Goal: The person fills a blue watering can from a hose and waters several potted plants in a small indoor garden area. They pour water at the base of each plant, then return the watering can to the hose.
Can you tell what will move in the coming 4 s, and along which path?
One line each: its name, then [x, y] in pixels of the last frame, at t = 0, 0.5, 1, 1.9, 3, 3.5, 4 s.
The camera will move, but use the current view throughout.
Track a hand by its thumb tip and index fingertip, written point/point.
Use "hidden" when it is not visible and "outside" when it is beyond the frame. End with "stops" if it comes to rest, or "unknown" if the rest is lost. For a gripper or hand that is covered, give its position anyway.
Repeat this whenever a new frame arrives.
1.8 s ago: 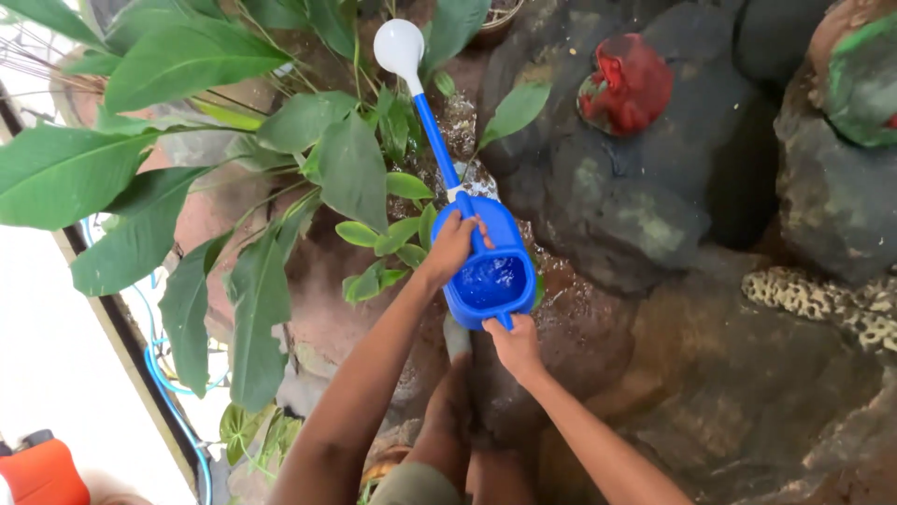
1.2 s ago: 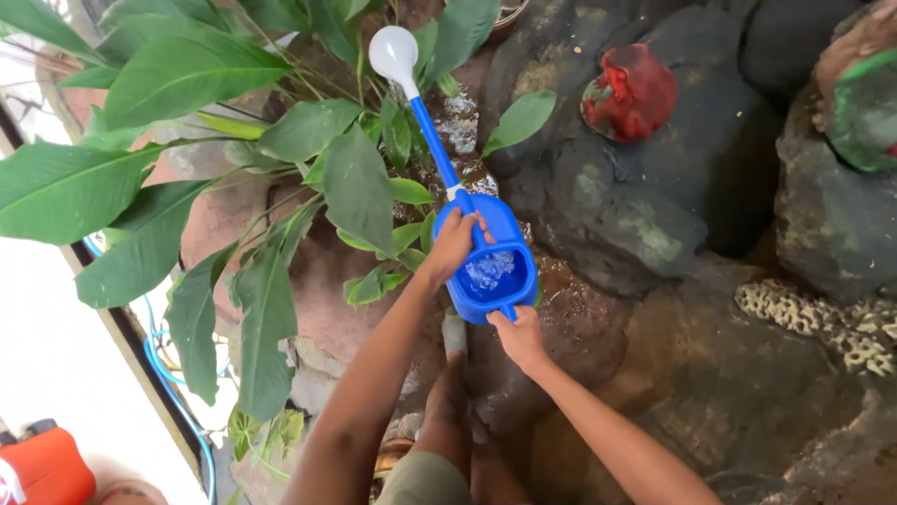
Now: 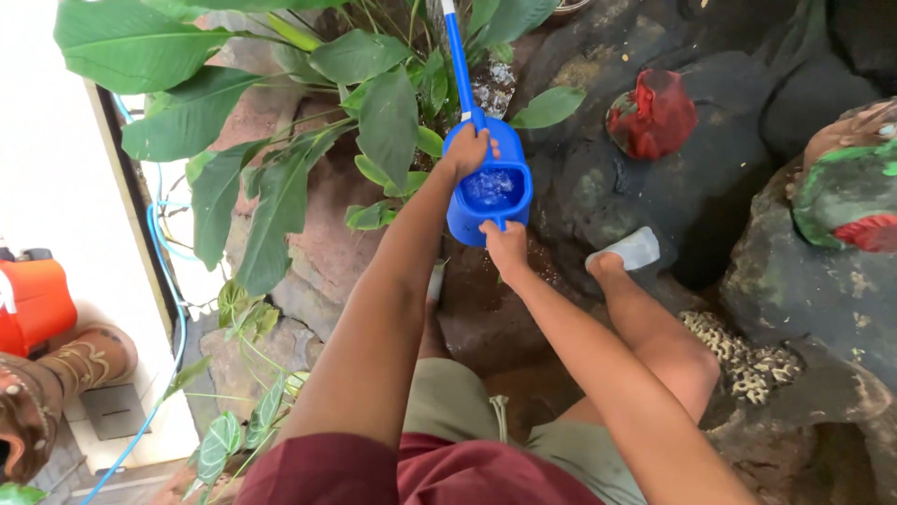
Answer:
blue watering can: [488, 180] [493, 176] [495, 184] [483, 174] [448, 161] [438, 173] [449, 191]
left hand: [502, 130]/[494, 138] [504, 122]/[496, 133] [497, 125]/[492, 137] [482, 110]/[474, 124] [424, 93]/[427, 110] [415, 106]/[416, 123] [456, 118]/[458, 137]
right hand: [484, 225]/[490, 241] [488, 220]/[498, 233] [490, 225]/[497, 235] [479, 213]/[488, 220] [447, 196]/[456, 201] [440, 205]/[454, 214] [445, 228]/[468, 241]

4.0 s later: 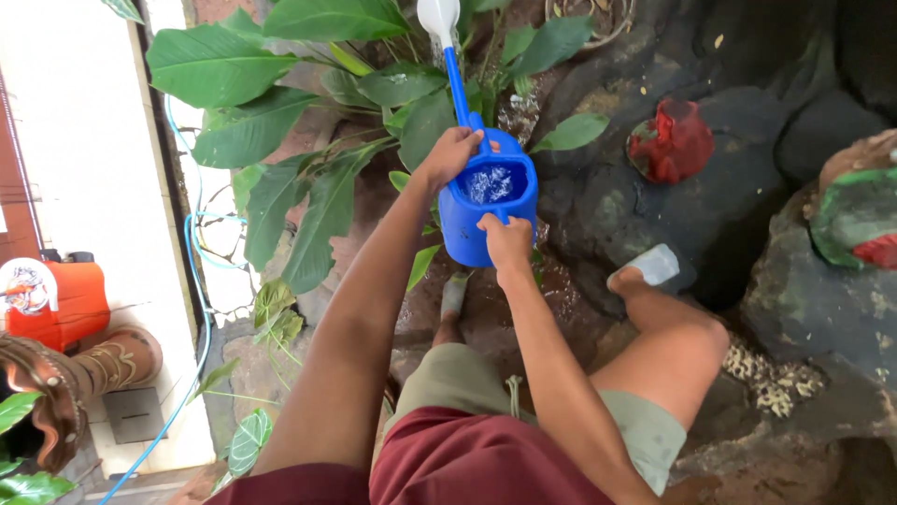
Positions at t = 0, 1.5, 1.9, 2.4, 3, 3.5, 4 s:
blue watering can: [486, 194] [554, 204] [544, 204] [523, 210] [498, 212] [484, 211] [491, 208]
left hand: [495, 130]/[495, 147] [563, 147]/[555, 163] [563, 147]/[557, 162] [532, 152]/[529, 166] [490, 156]/[490, 172] [479, 151]/[479, 170] [487, 149]/[488, 168]
right hand: [483, 225]/[504, 237] [547, 235]/[554, 251] [538, 237]/[545, 250] [517, 240]/[527, 253] [494, 243]/[507, 252] [481, 240]/[505, 245] [489, 239]/[512, 244]

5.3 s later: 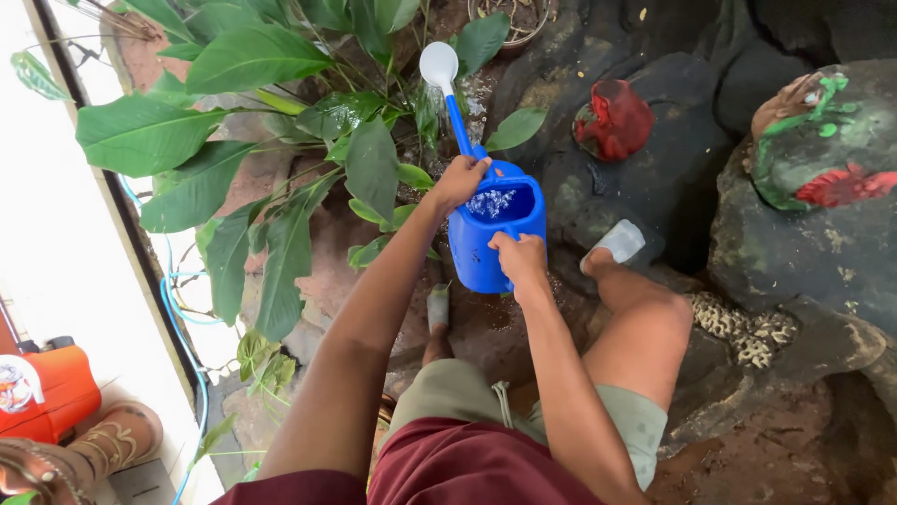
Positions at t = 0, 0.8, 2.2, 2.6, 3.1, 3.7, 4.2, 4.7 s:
blue watering can: [496, 220] [511, 229] [483, 248] [470, 244] [458, 228] [429, 231] [418, 233] [409, 235]
left hand: [500, 159]/[498, 175] [519, 172]/[512, 188] [482, 193]/[479, 209] [468, 189]/[467, 205] [444, 168]/[446, 186] [415, 163]/[421, 184] [384, 170]/[390, 188] [371, 176]/[378, 193]
right hand: [496, 245]/[502, 255] [505, 249]/[511, 263] [477, 267]/[482, 282] [463, 264]/[470, 279] [448, 254]/[457, 268] [418, 252]/[431, 265] [402, 256]/[414, 269] [389, 260]/[407, 270]

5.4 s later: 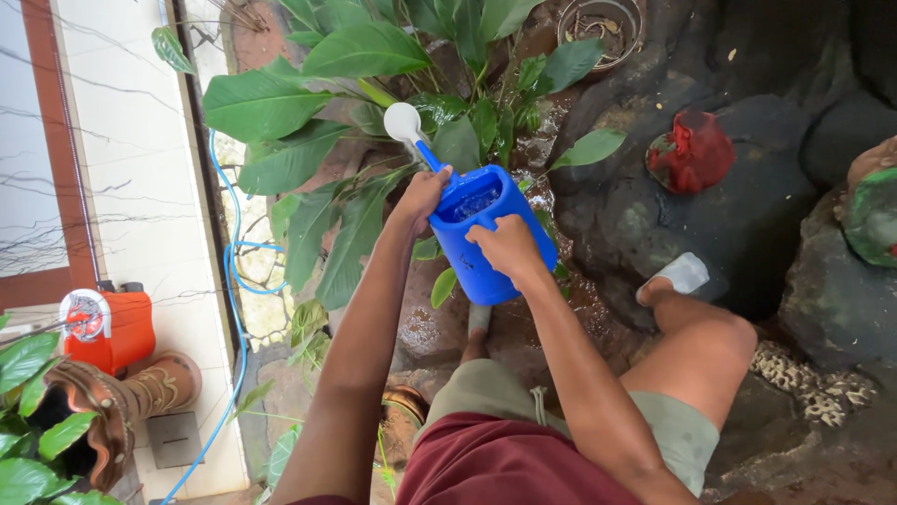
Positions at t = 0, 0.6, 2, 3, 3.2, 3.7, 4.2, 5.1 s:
blue watering can: [489, 227] [489, 226] [537, 203] [554, 187] [555, 186] [554, 189] [557, 189] [578, 215]
left hand: [458, 168]/[462, 187] [454, 166]/[457, 185] [511, 154]/[520, 144] [532, 162]/[522, 152] [534, 163]/[525, 151] [534, 169]/[526, 155] [535, 169]/[527, 153] [559, 191]/[551, 175]
right hand: [471, 236]/[495, 239] [472, 235]/[493, 240] [537, 209]/[545, 225] [547, 198]/[564, 216] [548, 196]/[565, 215] [547, 204]/[561, 223] [548, 203]/[559, 225] [569, 224]/[578, 246]

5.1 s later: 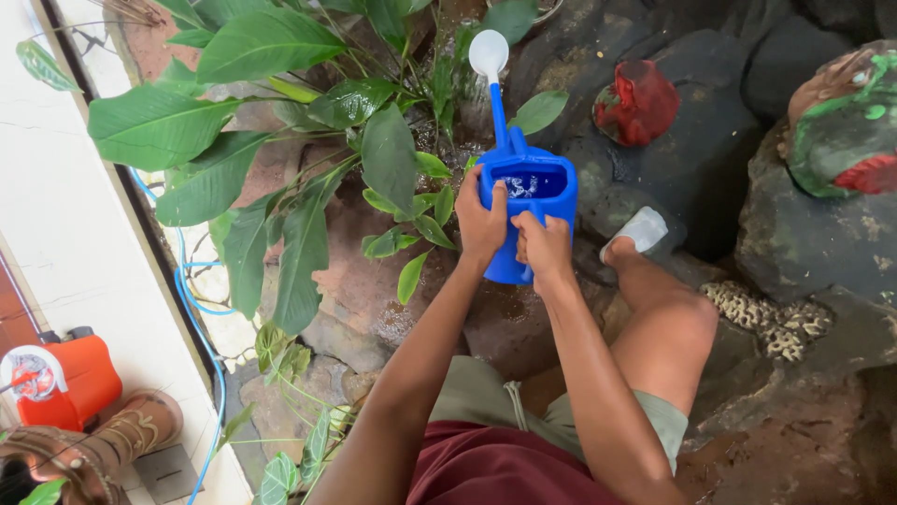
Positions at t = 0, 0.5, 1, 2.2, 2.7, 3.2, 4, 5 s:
blue watering can: [523, 206] [516, 217] [495, 225] [500, 246] [501, 253] [508, 261] [486, 271] [508, 262]
left hand: [500, 182]/[489, 165] [488, 191]/[482, 178] [465, 199]/[458, 188] [474, 215]/[469, 205] [476, 222]/[470, 214] [484, 228]/[480, 221] [459, 237]/[455, 232] [482, 227]/[477, 224]
right hand: [515, 218]/[527, 242] [507, 225]/[516, 248] [485, 232]/[496, 251] [491, 247]/[499, 264] [492, 254]/[497, 268] [499, 259]/[506, 265] [474, 266]/[483, 272] [498, 256]/[500, 262]

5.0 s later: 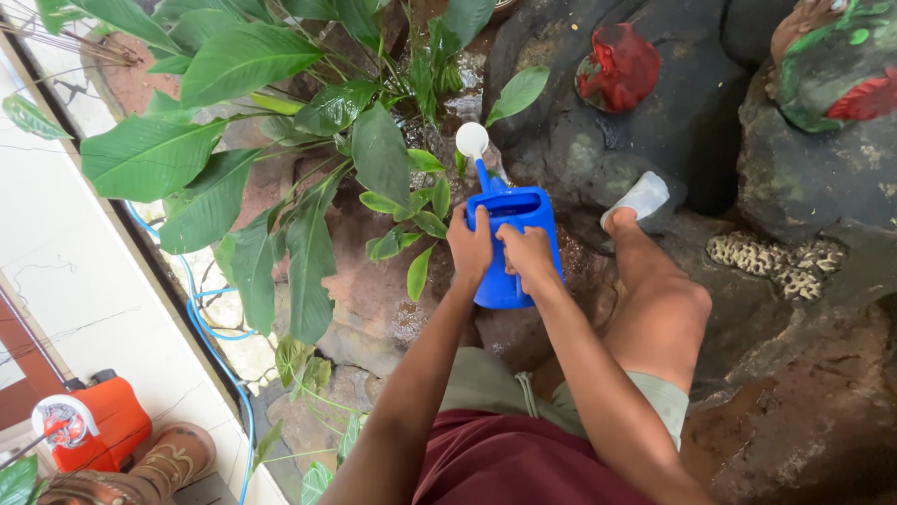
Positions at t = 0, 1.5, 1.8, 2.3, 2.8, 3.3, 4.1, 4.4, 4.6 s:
blue watering can: [512, 238] [485, 150] [480, 131] [482, 123] [499, 127] [507, 127] [476, 113] [474, 103] [478, 102]
left hand: [480, 207]/[475, 206] [440, 121]/[440, 128] [434, 99]/[436, 111] [452, 94]/[436, 102] [477, 99]/[455, 104] [488, 102]/[464, 106] [434, 97]/[419, 105] [423, 91]/[432, 108] [426, 91]/[433, 101]
right hand: [501, 234]/[503, 239] [472, 143]/[482, 155] [470, 120]/[480, 133] [469, 112]/[484, 123] [487, 107]/[506, 127] [499, 110]/[521, 133] [449, 99]/[478, 107] [439, 91]/[478, 89] [443, 90]/[481, 85]

